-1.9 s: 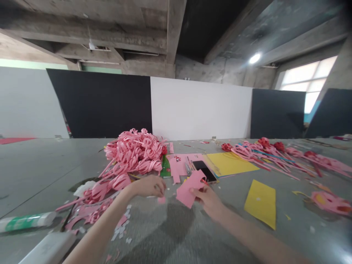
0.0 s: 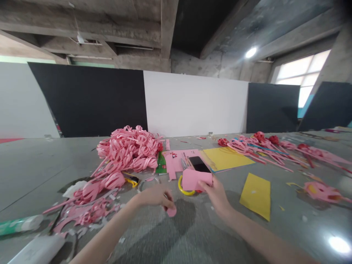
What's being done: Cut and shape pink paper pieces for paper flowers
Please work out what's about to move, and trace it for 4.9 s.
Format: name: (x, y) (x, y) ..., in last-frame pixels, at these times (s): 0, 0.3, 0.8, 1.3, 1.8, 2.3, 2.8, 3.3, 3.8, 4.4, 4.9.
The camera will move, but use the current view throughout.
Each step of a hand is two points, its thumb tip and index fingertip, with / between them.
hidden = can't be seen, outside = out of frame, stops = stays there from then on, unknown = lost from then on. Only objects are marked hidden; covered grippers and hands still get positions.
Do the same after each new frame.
pink paper sheet with a round hole: (196, 180) (194, 184) (188, 196) (186, 199) (187, 198) (186, 195) (186, 195) (185, 195) (185, 196) (181, 197) (185, 188)
small pink paper circle: (172, 211) (182, 218) (182, 214) stops
left hand: (174, 208)/(172, 211) (185, 217)/(185, 216) (177, 195)/(183, 186) (175, 191)/(177, 193) (178, 191)/(178, 189) (184, 194)/(183, 207) (184, 195)/(182, 206) (185, 198)/(184, 208) (184, 198)/(181, 206) (178, 192)/(174, 197) (183, 191)/(179, 202)
right hand: (201, 180)/(202, 176) (198, 183)/(200, 181) (194, 194)/(195, 189) (191, 197)/(193, 192) (192, 197)/(193, 193) (194, 191)/(194, 190) (194, 193)/(192, 191) (193, 192)/(192, 189) (194, 193)/(193, 189) (190, 198)/(189, 200) (193, 192)/(192, 196)

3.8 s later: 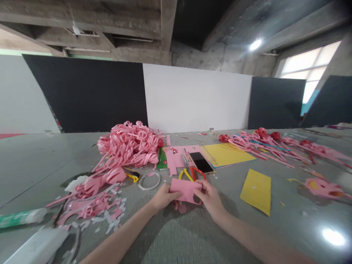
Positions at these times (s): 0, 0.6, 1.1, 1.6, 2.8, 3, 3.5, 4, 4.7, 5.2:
pink paper sheet with a round hole: (185, 191) (181, 192) (185, 183) (185, 184) (185, 184) (183, 184) (173, 173) (177, 175) (180, 178) (183, 183)
small pink paper circle: (183, 208) (183, 208) (183, 208) (183, 208) (183, 208) (183, 208) (181, 209) (185, 203) (189, 192) (189, 193)
left hand: (184, 193)/(182, 201) (178, 187)/(174, 192) (183, 186)/(180, 197) (182, 185)/(179, 197) (182, 187)/(180, 197) (181, 186)/(178, 195) (173, 177)/(171, 186) (176, 179)/(174, 190) (178, 182)/(175, 193) (182, 185)/(179, 195)
right hand: (195, 189)/(194, 185) (191, 193)/(190, 195) (193, 188)/(193, 191) (193, 190)/(193, 192) (193, 190)/(192, 191) (193, 188)/(193, 191) (181, 211)/(180, 209) (185, 203)/(188, 198) (191, 191)/(191, 192) (190, 192)/(189, 192)

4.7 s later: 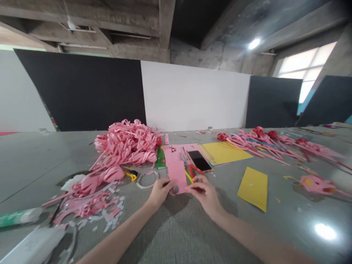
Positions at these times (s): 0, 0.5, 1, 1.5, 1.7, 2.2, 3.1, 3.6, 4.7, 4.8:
pink paper sheet with a round hole: (178, 177) (181, 181) (181, 181) (181, 181) (181, 182) (181, 182) (186, 170) (185, 167) (180, 160) (183, 162)
left hand: (177, 180)/(173, 191) (180, 184)/(177, 193) (176, 179)/(173, 188) (176, 179)/(173, 188) (176, 180)/(174, 188) (176, 180)/(174, 188) (187, 183)/(186, 184) (190, 182)/(188, 192) (181, 179)/(178, 184) (183, 180)/(179, 185)
right hand: (189, 189)/(189, 190) (189, 190)/(187, 191) (189, 191)/(187, 192) (188, 192)/(192, 183) (188, 192)/(192, 183) (187, 193)/(191, 184) (190, 181)/(195, 176) (190, 181)/(193, 178) (189, 171)/(185, 169) (189, 174)/(184, 172)

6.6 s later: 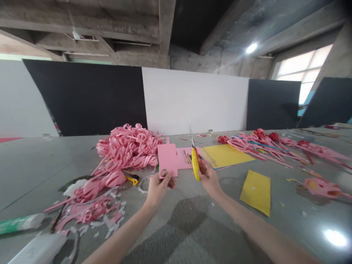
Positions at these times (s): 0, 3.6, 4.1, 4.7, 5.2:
pink paper sheet with a round hole: (168, 160) (161, 155) (166, 157) (169, 158) (171, 158)
scissors with red and yellow handles: (194, 153) hidden (196, 183) (196, 184) (196, 187)
left hand: (174, 172)/(174, 180) (169, 168)/(170, 176) (172, 169)/(170, 178) (173, 171)/(168, 178) (171, 173)/(166, 179)

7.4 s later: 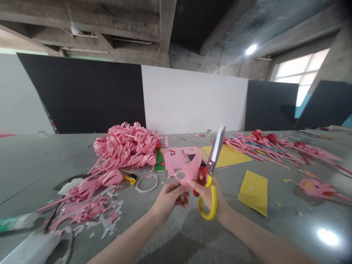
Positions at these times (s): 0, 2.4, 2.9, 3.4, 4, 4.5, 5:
pink paper sheet with a round hole: (190, 171) (182, 157) (183, 158) (185, 165) (184, 166) (183, 171) (183, 177)
small pink paper circle: (186, 184) (169, 170) (169, 171) (169, 172) (168, 172) (167, 174) (165, 178)
scissors with red and yellow handles: (210, 176) hidden hidden (198, 184) (197, 185) (198, 187) (198, 190)
left hand: (188, 184)/(189, 190) (172, 170)/(170, 179) (170, 170)/(170, 178) (170, 171)/(165, 179) (167, 171)/(165, 176) (168, 174)/(162, 179) (167, 179)/(163, 186)

